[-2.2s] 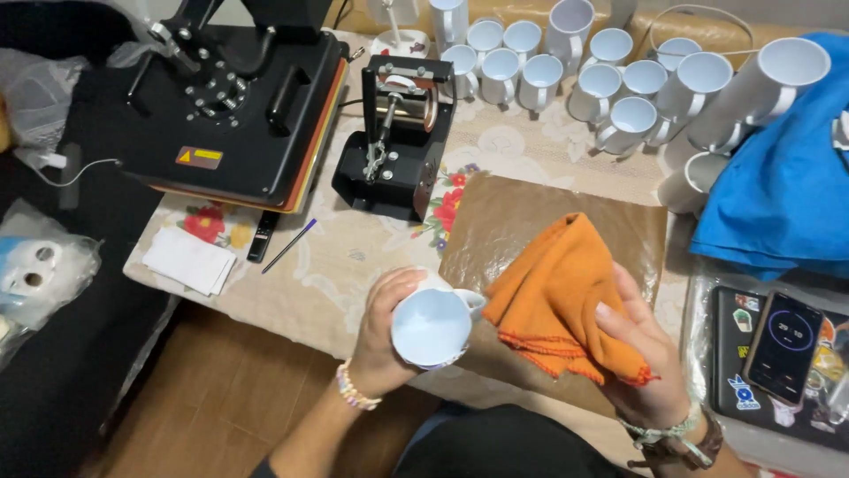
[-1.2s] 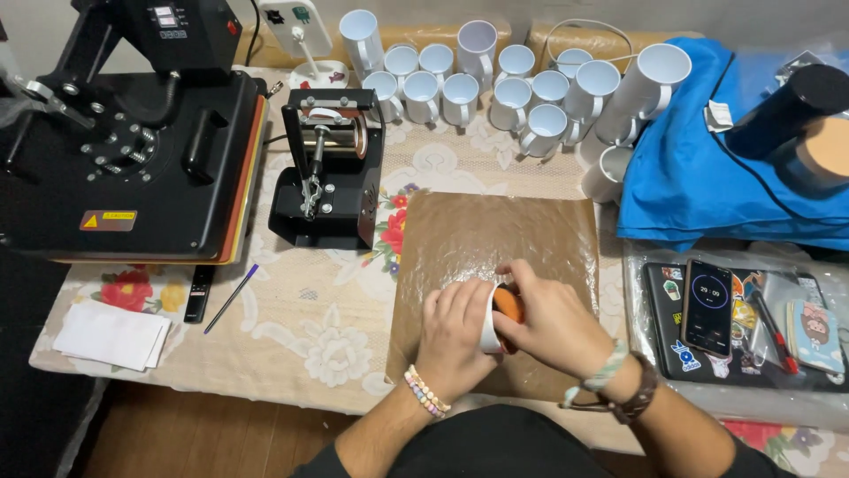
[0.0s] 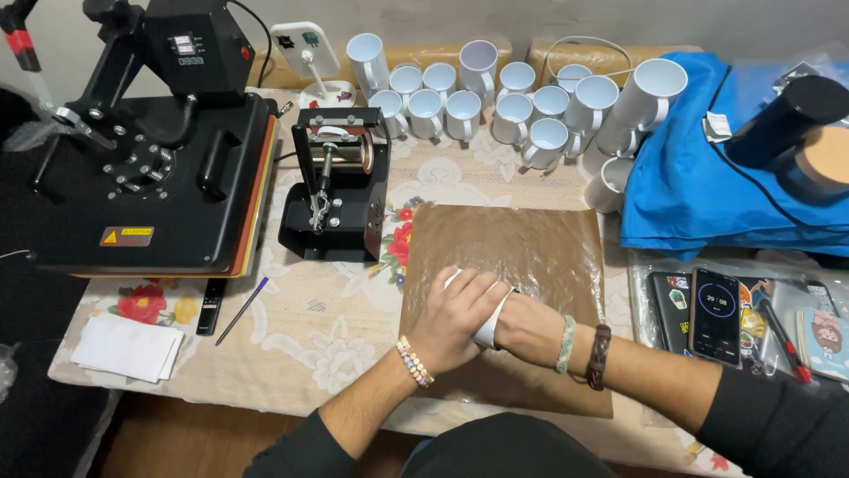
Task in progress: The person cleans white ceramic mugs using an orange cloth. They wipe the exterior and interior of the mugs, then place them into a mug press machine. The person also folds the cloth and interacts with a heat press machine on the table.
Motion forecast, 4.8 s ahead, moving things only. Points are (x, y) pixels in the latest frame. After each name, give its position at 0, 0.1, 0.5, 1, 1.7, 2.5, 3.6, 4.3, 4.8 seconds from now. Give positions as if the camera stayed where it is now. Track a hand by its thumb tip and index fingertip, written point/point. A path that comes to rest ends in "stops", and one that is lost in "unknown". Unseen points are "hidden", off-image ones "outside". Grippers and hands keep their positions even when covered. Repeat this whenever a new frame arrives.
white paper-wrapped ceramic mug: (483, 315) (479, 311) (472, 293) (467, 287) (487, 295) (497, 308) (471, 316) (488, 331) (477, 312)
left hand: (480, 329)/(508, 284) (473, 327)/(505, 281) (475, 310)/(504, 280) (466, 302)/(496, 272) (474, 317)/(517, 282) (482, 341)/(526, 289) (495, 343)/(451, 274) (465, 358)/(506, 311) (476, 328)/(464, 282)
right hand: (488, 325)/(486, 324) (486, 319)/(484, 321) (473, 314)/(469, 316) (457, 305)/(450, 305) (474, 301)/(472, 292) (494, 299)/(497, 287) (559, 317)/(582, 281) (465, 345)/(452, 338) (467, 335)/(456, 302)

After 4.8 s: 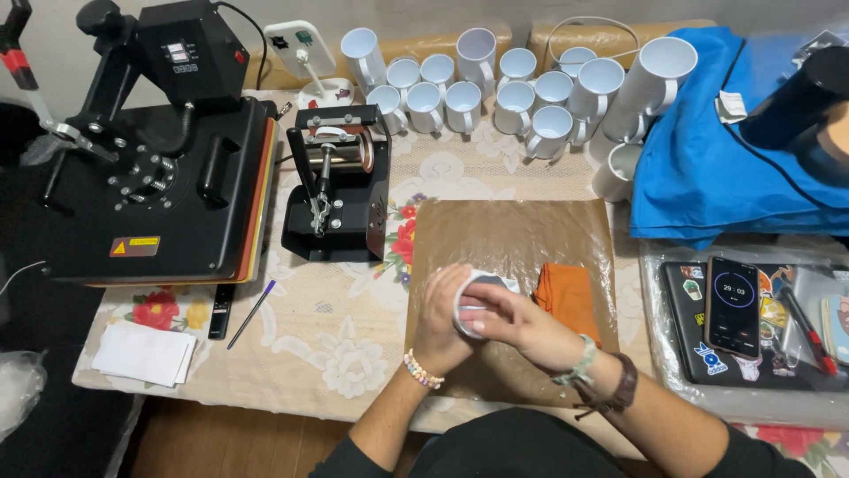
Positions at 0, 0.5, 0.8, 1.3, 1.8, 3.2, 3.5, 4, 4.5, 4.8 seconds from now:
white paper-wrapped ceramic mug: (483, 303) (476, 312) (500, 329) (501, 334) (498, 328) (494, 353) (498, 301) (478, 301) (443, 313) (444, 328)
left hand: (483, 319)/(469, 273) (491, 341)/(459, 279) (506, 351)/(488, 296) (509, 354)/(491, 302) (502, 349)/(483, 295) (474, 390)/(520, 335) (496, 337)/(500, 269) (500, 327)/(465, 266) (415, 323)/(460, 276) (405, 331)/(469, 282)
right hand: (472, 327)/(461, 294) (542, 302)/(539, 286) (508, 301)/(506, 296) (514, 303)/(509, 303) (530, 305)/(528, 299) (506, 381)/(496, 377) (502, 329)/(502, 313) (506, 335)/(505, 328) (518, 351)/(517, 322) (477, 388)/(494, 316)

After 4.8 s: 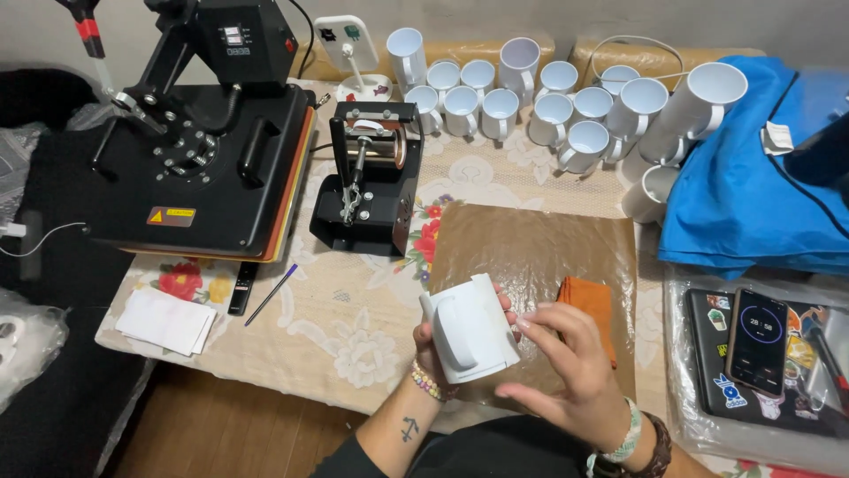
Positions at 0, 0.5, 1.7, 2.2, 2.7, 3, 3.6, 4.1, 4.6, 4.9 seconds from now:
white paper-wrapped ceramic mug: (470, 328) (486, 335) (432, 305) (447, 305) stops
orange cloth: (588, 311) (588, 311) (581, 307) (580, 327) (546, 335) (541, 333) (563, 301) (592, 308) (598, 321) (576, 313)
left hand: (430, 328)/(496, 287) (441, 336)/(508, 297) (446, 333)/(407, 288) (515, 310)/(508, 304) (517, 317)/(523, 311) (510, 302)/(508, 285) (427, 295)/(463, 285) (508, 328)/(462, 274) (550, 348)/(558, 316) (527, 315)/(547, 307)
right hand: (497, 392)/(522, 322) (493, 391)/(501, 324) (562, 340)/(597, 310) (589, 302)/(582, 289) (634, 317)/(590, 303) (595, 322)/(571, 311) (661, 293)/(646, 276) (665, 300)/(643, 284) (599, 304)/(581, 305) (635, 285)/(595, 267)

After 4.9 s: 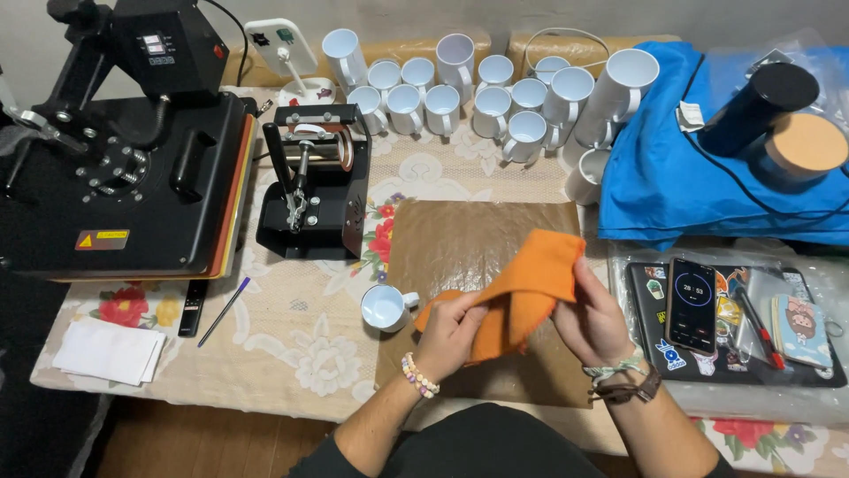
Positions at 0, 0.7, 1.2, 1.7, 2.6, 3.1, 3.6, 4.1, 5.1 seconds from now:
orange cloth: (519, 297) (500, 300) (508, 295) (496, 293) (511, 295) (531, 323) (518, 297) (520, 316) (505, 321)
left hand: (478, 305)/(495, 294) (455, 272)/(472, 282) (430, 299)/(449, 269) (448, 294)/(443, 252) (417, 245)/(424, 234) (452, 262)/(487, 267) (455, 274)/(477, 265) (450, 281)/(481, 292) (421, 281)/(464, 275)
right hand: (573, 265)/(536, 252) (544, 273)/(524, 279) (592, 258)/(561, 260) (555, 292)/(560, 248) (598, 300)/(567, 295) (599, 273)/(583, 248) (625, 266)/(588, 260) (573, 297)/(545, 286) (578, 293)/(544, 286)

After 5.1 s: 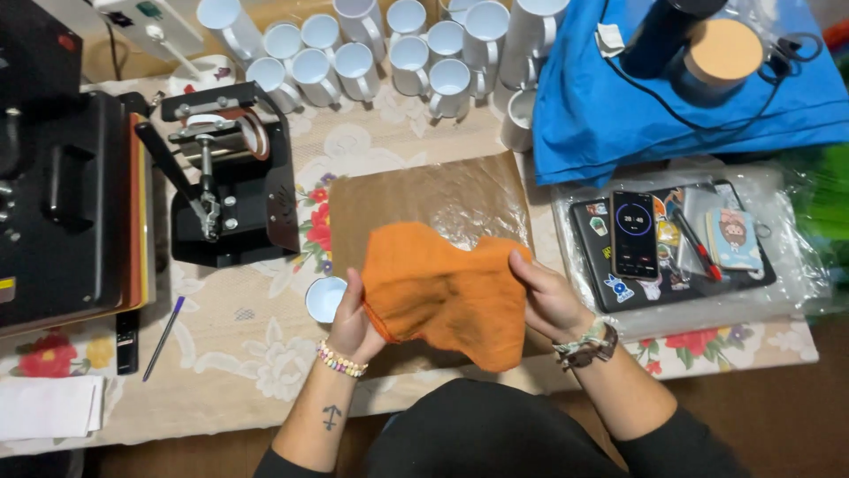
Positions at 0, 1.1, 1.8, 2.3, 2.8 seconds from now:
orange cloth: (446, 293) (475, 285) (494, 302) (509, 312) (465, 292)
left hand: (352, 270)/(398, 254) (434, 303)/(419, 271) (443, 309)/(433, 307) (427, 305)/(406, 299) (465, 310)/(454, 278)
right hand: (512, 250)/(479, 249) (525, 291)/(525, 251) (550, 283)/(550, 274) (527, 282)/(517, 275) (487, 263)/(457, 283)

